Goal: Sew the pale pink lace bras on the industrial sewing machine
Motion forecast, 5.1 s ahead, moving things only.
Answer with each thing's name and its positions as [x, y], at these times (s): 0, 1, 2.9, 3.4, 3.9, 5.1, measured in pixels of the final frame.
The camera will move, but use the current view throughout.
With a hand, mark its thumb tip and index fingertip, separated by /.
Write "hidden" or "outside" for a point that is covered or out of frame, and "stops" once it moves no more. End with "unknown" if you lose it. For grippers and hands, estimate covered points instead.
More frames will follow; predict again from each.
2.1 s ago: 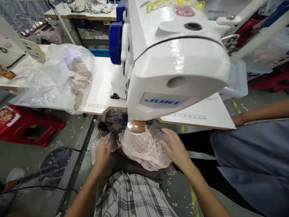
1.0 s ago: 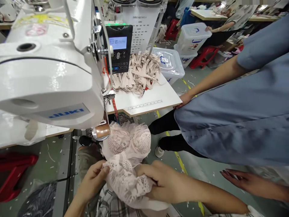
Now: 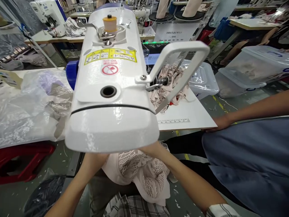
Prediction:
pale pink lace bra: [138, 170] [139, 170] [137, 164] [133, 149] [134, 158] [133, 170]
left hand: [113, 143]/[111, 148] [111, 143]/[98, 152] unknown
right hand: [127, 142]/[129, 145] [147, 173]/[145, 178] [129, 142]/[132, 138] [140, 138]/[136, 132] [149, 141]/[144, 141] [126, 151]/[135, 157]

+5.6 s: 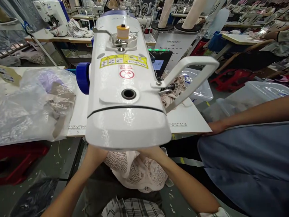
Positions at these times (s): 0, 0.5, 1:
left hand: [114, 140]/[113, 134] [105, 144]/[103, 140] [121, 174]/[113, 157]
right hand: [126, 144]/[134, 147] [131, 144]/[138, 150] [141, 148]/[147, 155]

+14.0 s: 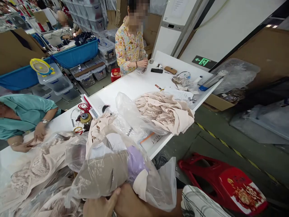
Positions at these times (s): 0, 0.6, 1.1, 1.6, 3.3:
bundle of pale pink lace bras: [108, 157] [94, 191] hidden hidden hidden
clear plastic bag: [120, 169] [114, 192] outside hidden hidden
left hand: [114, 189]/[109, 191] [104, 211]/[104, 194] unknown
right hand: [111, 198]/[103, 204] outside unknown

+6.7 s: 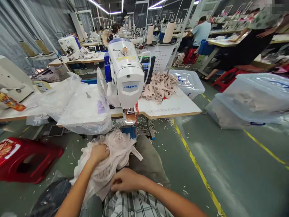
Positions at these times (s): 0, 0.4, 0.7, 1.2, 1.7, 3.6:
bundle of pale pink lace bras: [107, 160] [106, 165] [104, 159] [108, 146] [112, 128] [112, 128]
pale pink lace bra: hidden hidden hidden hidden [143, 139] [134, 133]
left hand: [108, 151]/[106, 150] [98, 164]/[100, 157] [96, 176]/[92, 183] unknown
right hand: [110, 186]/[110, 185] [104, 155]/[105, 153] [103, 155]/[103, 151] [124, 165]/[134, 164] [150, 140]/[145, 129] [143, 131]/[138, 133]

